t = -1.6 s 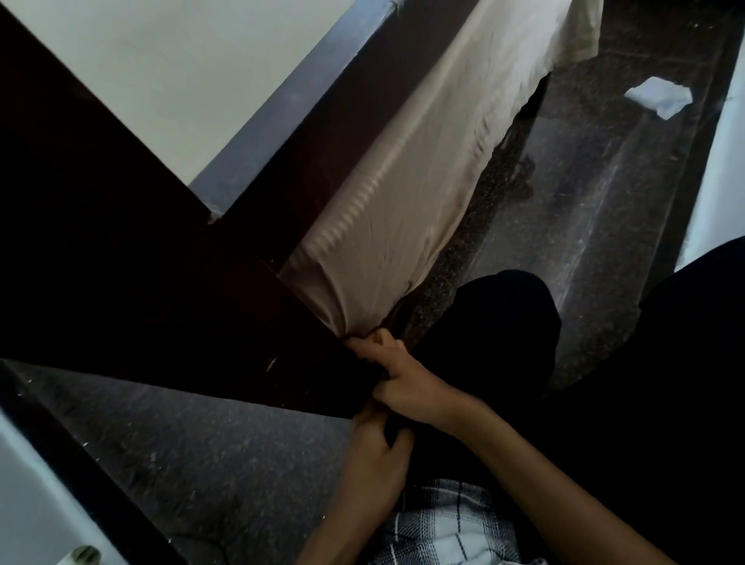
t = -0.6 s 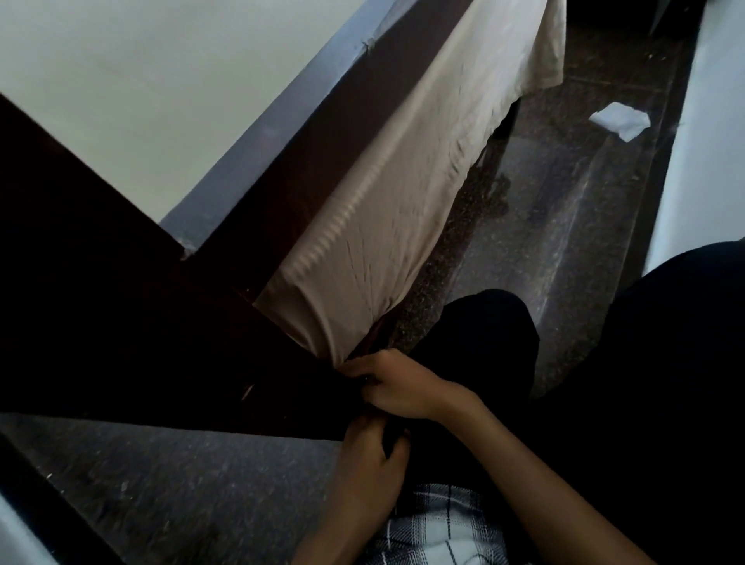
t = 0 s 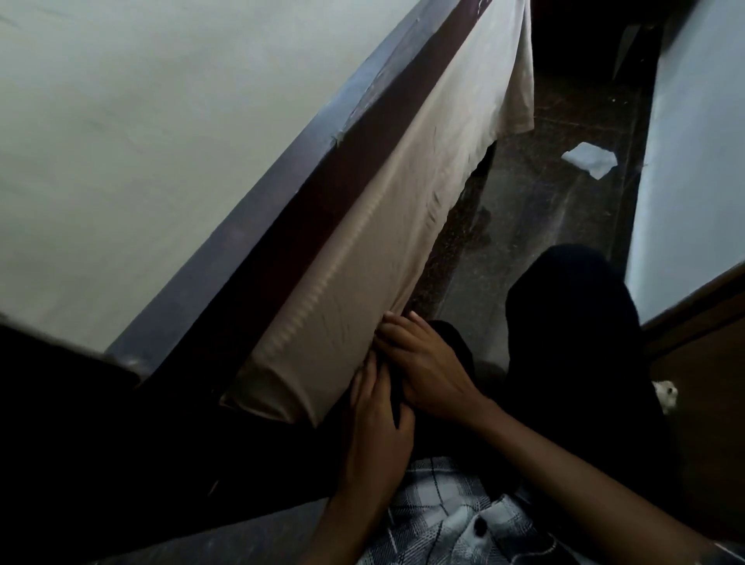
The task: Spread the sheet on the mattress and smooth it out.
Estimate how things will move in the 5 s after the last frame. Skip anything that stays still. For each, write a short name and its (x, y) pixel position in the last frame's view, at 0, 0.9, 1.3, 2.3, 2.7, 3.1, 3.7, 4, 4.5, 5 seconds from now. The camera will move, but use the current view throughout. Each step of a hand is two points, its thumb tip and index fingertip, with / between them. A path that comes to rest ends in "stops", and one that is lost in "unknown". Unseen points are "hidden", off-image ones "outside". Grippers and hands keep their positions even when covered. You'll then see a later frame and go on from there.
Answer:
beige bed sheet: (163, 140) (192, 131) (205, 123) (226, 87) (218, 103) (207, 112) (214, 100) (233, 93) (249, 92) (256, 85)
left hand: (408, 392)/(383, 342) (410, 337)/(403, 305) (413, 338)/(392, 298) (440, 313)/(421, 287) (436, 306)/(427, 287) (437, 286)/(426, 289) (439, 287)/(433, 263) (444, 264)/(430, 247) (472, 257)/(455, 245) (464, 308)/(450, 290)
right hand: (394, 363)/(374, 344) (427, 307)/(397, 302) (390, 308)/(376, 294) (412, 294)/(394, 271) (441, 273)/(413, 261) (437, 274)/(423, 247) (423, 264)/(402, 230) (433, 251)/(404, 241) (476, 226)/(447, 217) (446, 225)/(421, 197)

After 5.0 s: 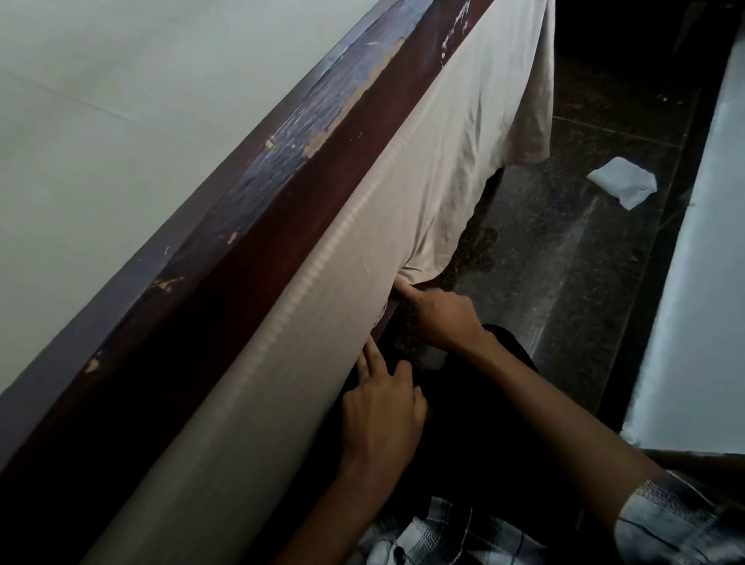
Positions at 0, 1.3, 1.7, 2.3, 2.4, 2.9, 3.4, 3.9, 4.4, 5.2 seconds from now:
beige bed sheet: (140, 140) (150, 113) (164, 103) (167, 89) (168, 86) (172, 79) (176, 81) (195, 65) (230, 32) (229, 33)
left hand: (419, 430)/(403, 407) (443, 324)/(423, 313) (444, 342)/(426, 325) (458, 304)/(436, 279) (455, 290)/(438, 270) (452, 325)/(435, 317) (448, 314)/(433, 311) (465, 274)/(457, 264) (460, 232)/(457, 194) (470, 230)/(451, 194)
right hand: (413, 304)/(384, 265) (447, 289)/(418, 243) (436, 275)/(404, 232) (424, 275)/(401, 237) (430, 260)/(405, 239) (461, 239)/(443, 231) (448, 236)/(426, 196) (445, 238)/(418, 212) (453, 234)/(439, 220) (487, 198)/(465, 174)

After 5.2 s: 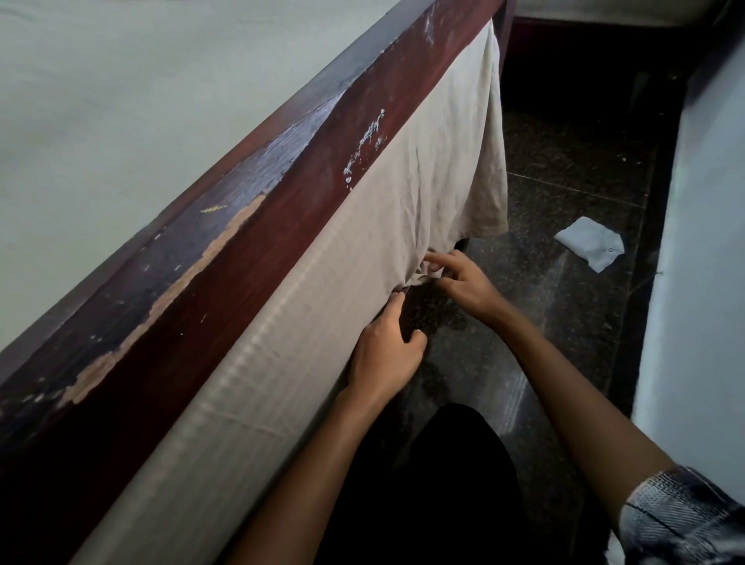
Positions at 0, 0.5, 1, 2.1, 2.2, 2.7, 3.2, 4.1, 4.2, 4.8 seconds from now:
beige bed sheet: (140, 128) (151, 127) (215, 127) (221, 105) (224, 100) (236, 89) (244, 80) (247, 95) (249, 99) (254, 107)
left hand: (420, 328)/(400, 284) (432, 342)/(403, 283) (444, 275)/(425, 243) (457, 254)/(450, 252) (463, 244)/(450, 240) (465, 222)/(453, 229) (466, 207)/(460, 198) (471, 191)/(461, 199) (470, 190)/(463, 203) (471, 202)/(464, 210)
right hand: (444, 281)/(419, 254) (432, 247)/(419, 232) (444, 253)/(413, 245) (440, 248)/(413, 222) (456, 241)/(423, 222) (452, 214)/(435, 194) (455, 208)/(440, 203) (481, 164)/(467, 171) (499, 157)/(496, 153) (493, 149)/(499, 163)

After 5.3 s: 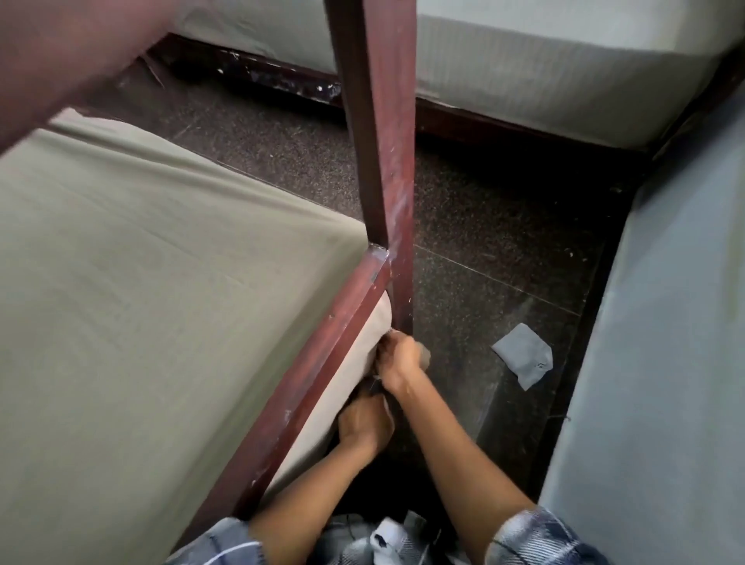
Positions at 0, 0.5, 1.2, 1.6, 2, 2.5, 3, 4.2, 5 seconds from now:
beige bed sheet: (163, 320) (144, 314) (138, 309) (141, 308) (135, 317) (142, 313) (139, 319) outside outside
left hand: (385, 401)/(384, 397) (372, 424)/(382, 411) (373, 414)/(383, 409) (377, 417)/(385, 411) (378, 417)/(385, 411) (376, 418)/(382, 411) (383, 400)/(367, 365) (375, 288)/(356, 272) (381, 298)/(352, 246)
right hand: (385, 333)/(371, 326) (376, 323)/(361, 315) (387, 339)/(377, 326) (386, 336)/(380, 327) (406, 349)/(390, 353) (396, 315)/(373, 316) (391, 320)/(370, 323) (369, 252)/(404, 202) (369, 239)/(400, 219)

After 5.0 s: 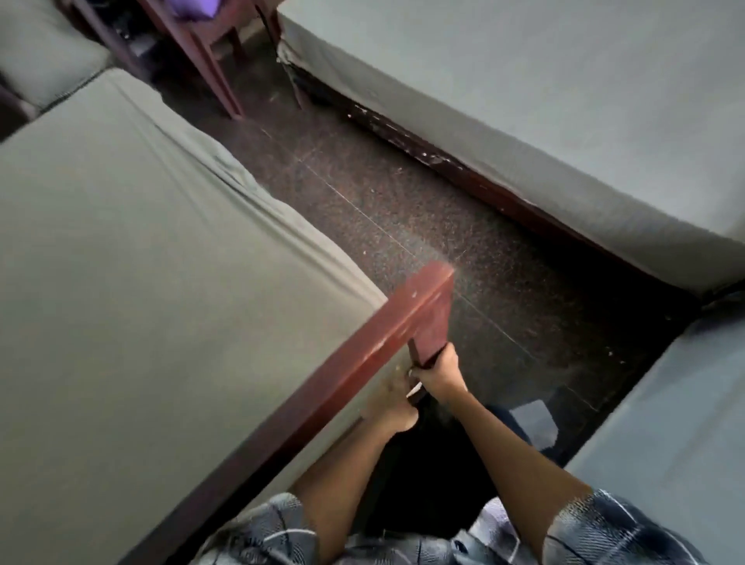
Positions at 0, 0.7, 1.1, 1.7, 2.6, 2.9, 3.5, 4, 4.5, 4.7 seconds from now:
beige bed sheet: (145, 303) (145, 303) (145, 303) (145, 303) (185, 251) (187, 236) (159, 210) (139, 199) (118, 178) (117, 174)
right hand: (410, 370)/(434, 354) (425, 204)/(427, 214) (351, 209)/(366, 227) (282, 176)/(288, 187) (261, 179)/(251, 175) (260, 161)/(264, 173) (239, 148)/(244, 154) (196, 136)/(205, 143) (204, 129)/(203, 133) (187, 122)/(183, 124)

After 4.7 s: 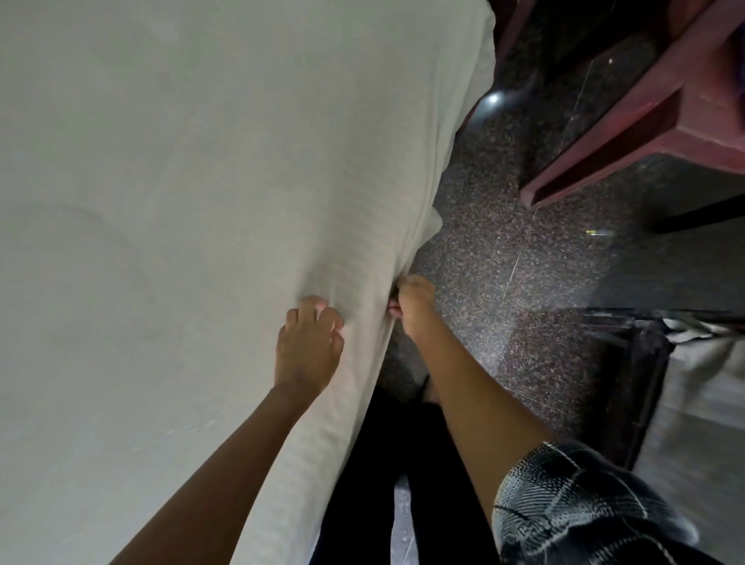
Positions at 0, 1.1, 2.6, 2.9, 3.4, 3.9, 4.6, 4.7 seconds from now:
beige bed sheet: (209, 245) (255, 168) (218, 266) (188, 330) (139, 431) (110, 493) (88, 563) outside
left hand: (330, 333)/(334, 329) (422, 133)/(407, 106) (350, 290)/(336, 274) (242, 451)/(214, 445) outside outside outside outside
right hand: (405, 287)/(395, 283) (461, 162)/(456, 166) (292, 237)/(270, 216) (351, 429)/(306, 414) outside outside outside outside

